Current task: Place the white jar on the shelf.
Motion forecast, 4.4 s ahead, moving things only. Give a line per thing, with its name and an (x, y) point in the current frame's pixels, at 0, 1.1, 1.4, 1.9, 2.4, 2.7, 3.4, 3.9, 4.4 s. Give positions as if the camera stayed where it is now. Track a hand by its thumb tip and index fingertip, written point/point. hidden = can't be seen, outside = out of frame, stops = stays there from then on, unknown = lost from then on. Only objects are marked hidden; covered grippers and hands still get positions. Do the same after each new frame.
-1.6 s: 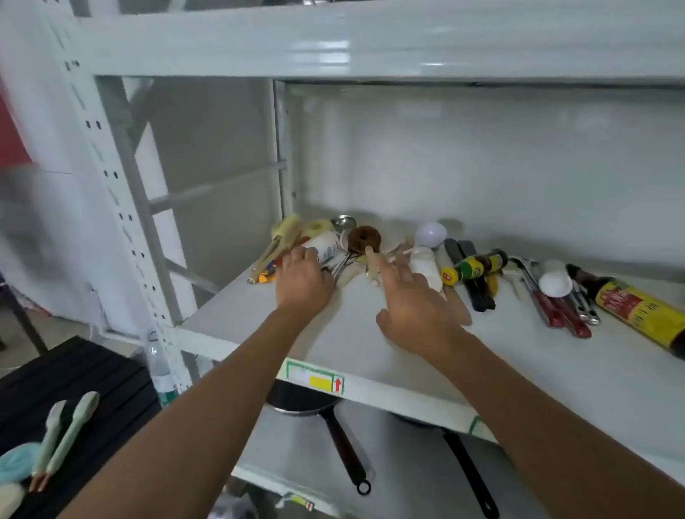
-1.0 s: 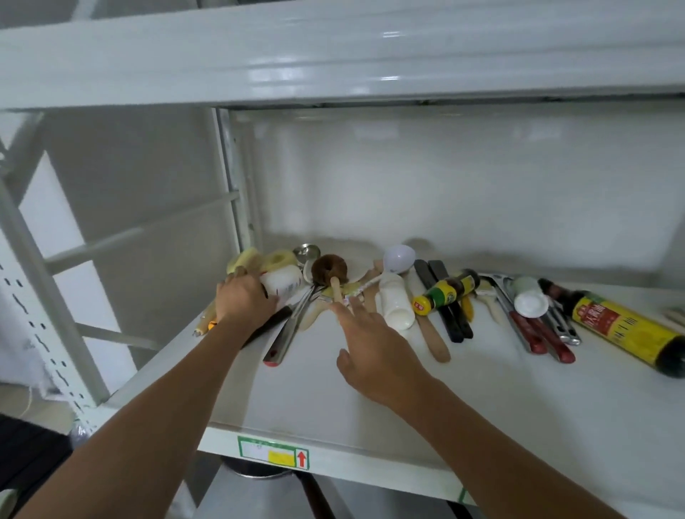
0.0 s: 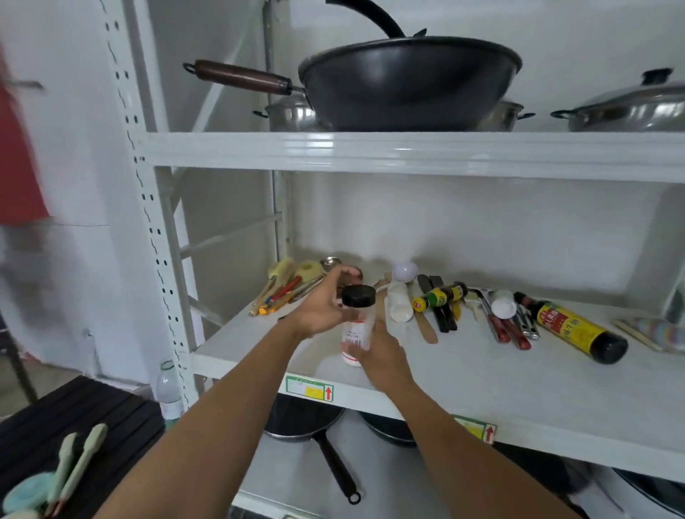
left hand: (362, 319)/(359, 278) (332, 330)/(343, 323) (335, 331)/(341, 319) (338, 333)/(344, 320) (338, 334)/(344, 317) (362, 341)/(351, 319) (364, 352)/(350, 323) (363, 352)/(347, 316) (362, 353)/(347, 316)
right hand: (341, 340)/(367, 323) (336, 344)/(361, 314) (336, 346)/(364, 309) (344, 344)/(365, 312) (338, 350)/(361, 317) (338, 358)/(357, 319) (382, 303)/(394, 288) (380, 296)/(393, 292) (375, 285)/(393, 263)

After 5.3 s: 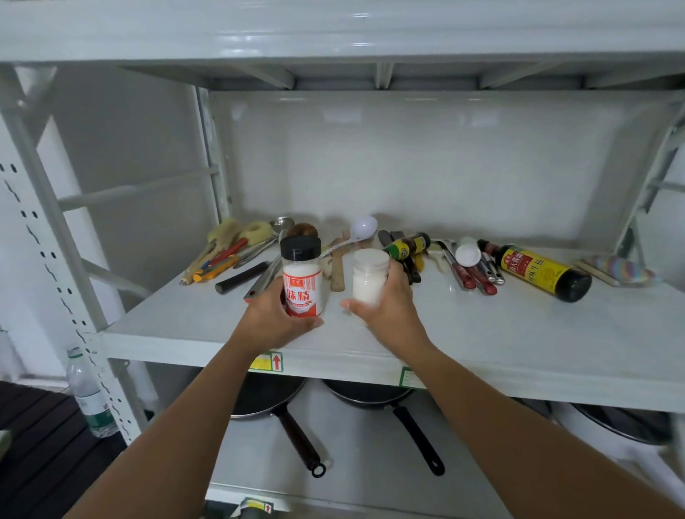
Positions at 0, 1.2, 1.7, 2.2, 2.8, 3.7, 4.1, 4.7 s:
right hand: (341, 302)/(379, 262) (352, 307)/(368, 275) (347, 308)/(367, 275) (348, 309)/(365, 277) (347, 310)/(366, 273) (344, 316)/(366, 273) stops

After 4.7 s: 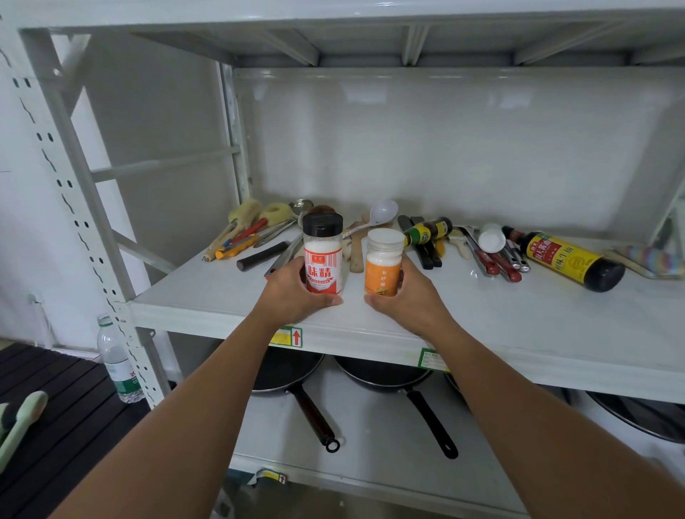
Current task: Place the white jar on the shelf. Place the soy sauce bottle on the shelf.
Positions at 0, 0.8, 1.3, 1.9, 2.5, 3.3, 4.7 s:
small yellow-capped sauce bottle: (428, 231) (428, 231) (427, 229) (415, 217) (468, 218) (445, 255) (451, 258)
right hand: (362, 295)/(386, 253) (407, 254)/(401, 262) (457, 231)/(440, 210) (427, 230)/(423, 219) (443, 223)/(468, 216) (417, 265)/(448, 249) (426, 297)/(452, 273)

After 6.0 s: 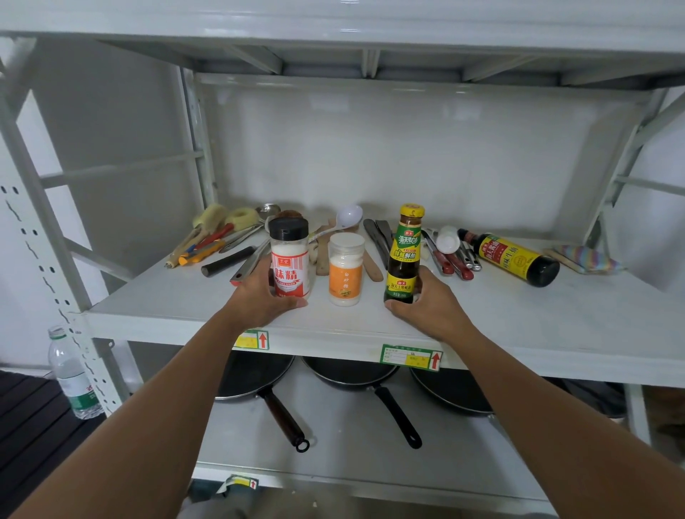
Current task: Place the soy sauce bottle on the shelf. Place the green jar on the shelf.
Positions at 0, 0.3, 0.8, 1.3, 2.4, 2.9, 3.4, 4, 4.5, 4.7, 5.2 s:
green-lidded salt jar: (447, 240) (447, 240) (447, 240) (447, 240) (447, 246) (440, 231) (448, 268) (448, 272) stops
left hand: (307, 300)/(286, 260) (307, 300)/(288, 260) (306, 299)/(288, 259) (307, 301)/(294, 261) (314, 296)/(286, 250) (318, 300)/(285, 253) (321, 303)/(291, 259) (318, 301)/(291, 259) (316, 301)/(291, 261) stops
right hand: (386, 302)/(404, 271) (387, 301)/(400, 274) (406, 286)/(406, 266) (433, 266)/(425, 259) (429, 232)/(460, 225) (428, 244)/(452, 235) (432, 284)/(460, 267) (418, 291)/(448, 262) (446, 302)/(455, 262) (441, 300)/(450, 264) (432, 297)/(454, 265)

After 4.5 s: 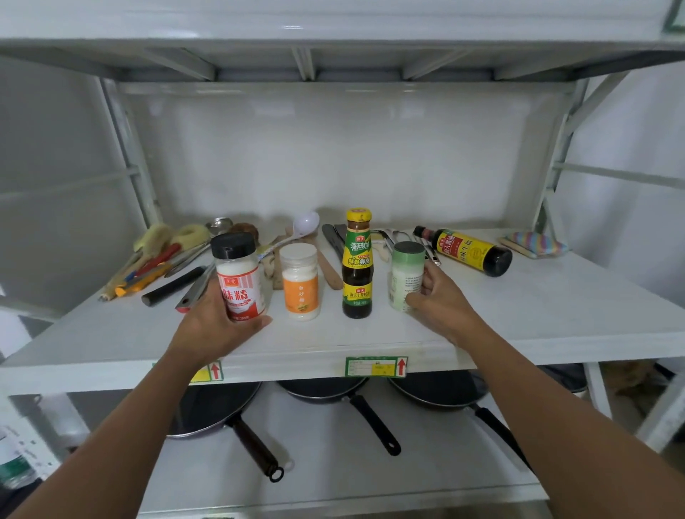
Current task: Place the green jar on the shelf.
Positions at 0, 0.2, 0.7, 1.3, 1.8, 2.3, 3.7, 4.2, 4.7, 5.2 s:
right hand: (407, 304)/(412, 261) (401, 302)/(408, 265) (393, 300)/(412, 265) (392, 306)/(409, 261) (390, 304)/(404, 268) (391, 300)/(408, 264) stops

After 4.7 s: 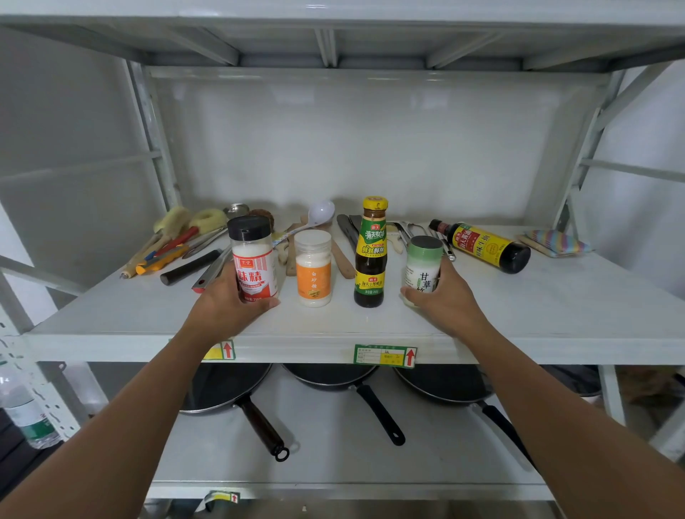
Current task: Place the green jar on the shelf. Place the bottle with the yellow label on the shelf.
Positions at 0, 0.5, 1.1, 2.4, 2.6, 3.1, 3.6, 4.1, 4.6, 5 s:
large dark bottle with yellow label: (483, 245) (483, 245) (483, 245) (482, 245) (481, 247) (500, 245) (505, 239) (492, 241) (483, 240) (482, 238)
right hand: (401, 288)/(420, 257) (400, 290)/(420, 258) (399, 289)/(419, 259) (476, 236)/(496, 226) (469, 242)/(498, 248) (487, 243)/(512, 255) (479, 266)/(517, 244) (459, 273)/(501, 251) (452, 282)/(476, 261) (454, 285)/(468, 264)

